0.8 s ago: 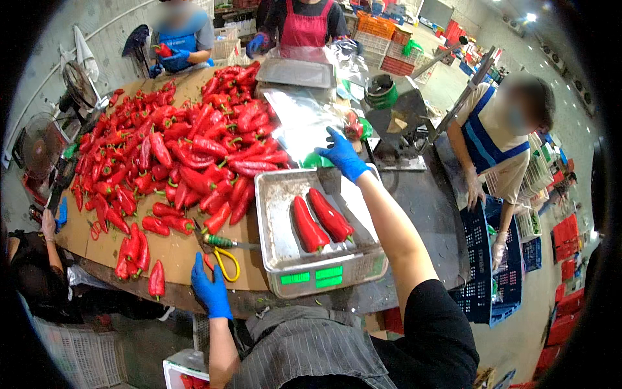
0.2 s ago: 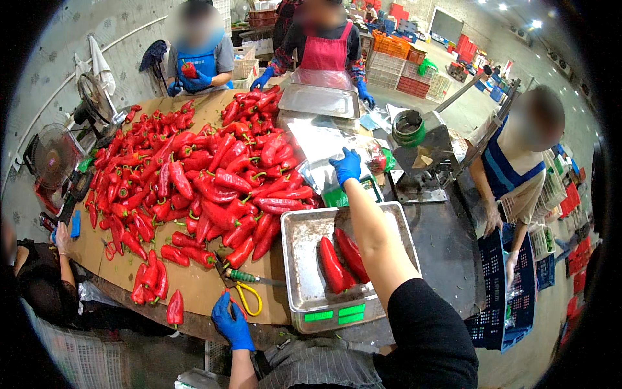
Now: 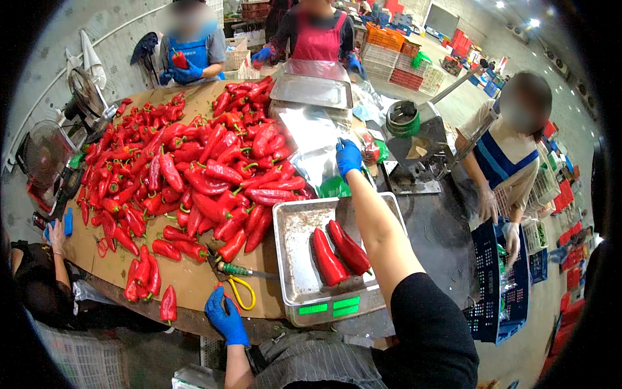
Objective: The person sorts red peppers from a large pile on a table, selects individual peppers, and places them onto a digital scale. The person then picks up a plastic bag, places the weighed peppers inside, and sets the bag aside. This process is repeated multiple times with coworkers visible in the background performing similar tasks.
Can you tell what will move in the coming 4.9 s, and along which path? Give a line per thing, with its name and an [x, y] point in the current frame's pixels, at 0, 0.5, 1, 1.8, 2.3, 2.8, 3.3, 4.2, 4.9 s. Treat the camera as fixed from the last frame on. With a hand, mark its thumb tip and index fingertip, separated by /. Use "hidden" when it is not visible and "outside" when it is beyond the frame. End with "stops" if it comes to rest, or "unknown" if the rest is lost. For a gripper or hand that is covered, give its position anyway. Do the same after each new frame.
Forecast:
clear plastic bag with green label: [330, 167] [331, 171] [336, 172] [262, 291] [206, 311] [201, 311] [182, 303] [189, 302] [154, 255]
pair of long red peppers: [338, 253] [338, 253] [338, 253] [338, 253] [338, 253] [338, 253] [338, 253] [337, 246] [412, 230]
left hand: [227, 299]/[221, 290] [227, 299]/[224, 292] [227, 298]/[225, 292] [233, 281]/[237, 262] [139, 301]/[139, 282] [252, 319]/[238, 303] [178, 317]/[173, 309] [188, 311]/[169, 294] [165, 271]/[149, 251]
right hand: [337, 143]/[341, 140] [321, 180]/[333, 172] [335, 156]/[337, 157] [319, 268]/[325, 245] [300, 322]/[279, 324] [251, 324]/[248, 323] [284, 324]/[283, 301] [333, 272]/[344, 239] [429, 265]/[414, 229]

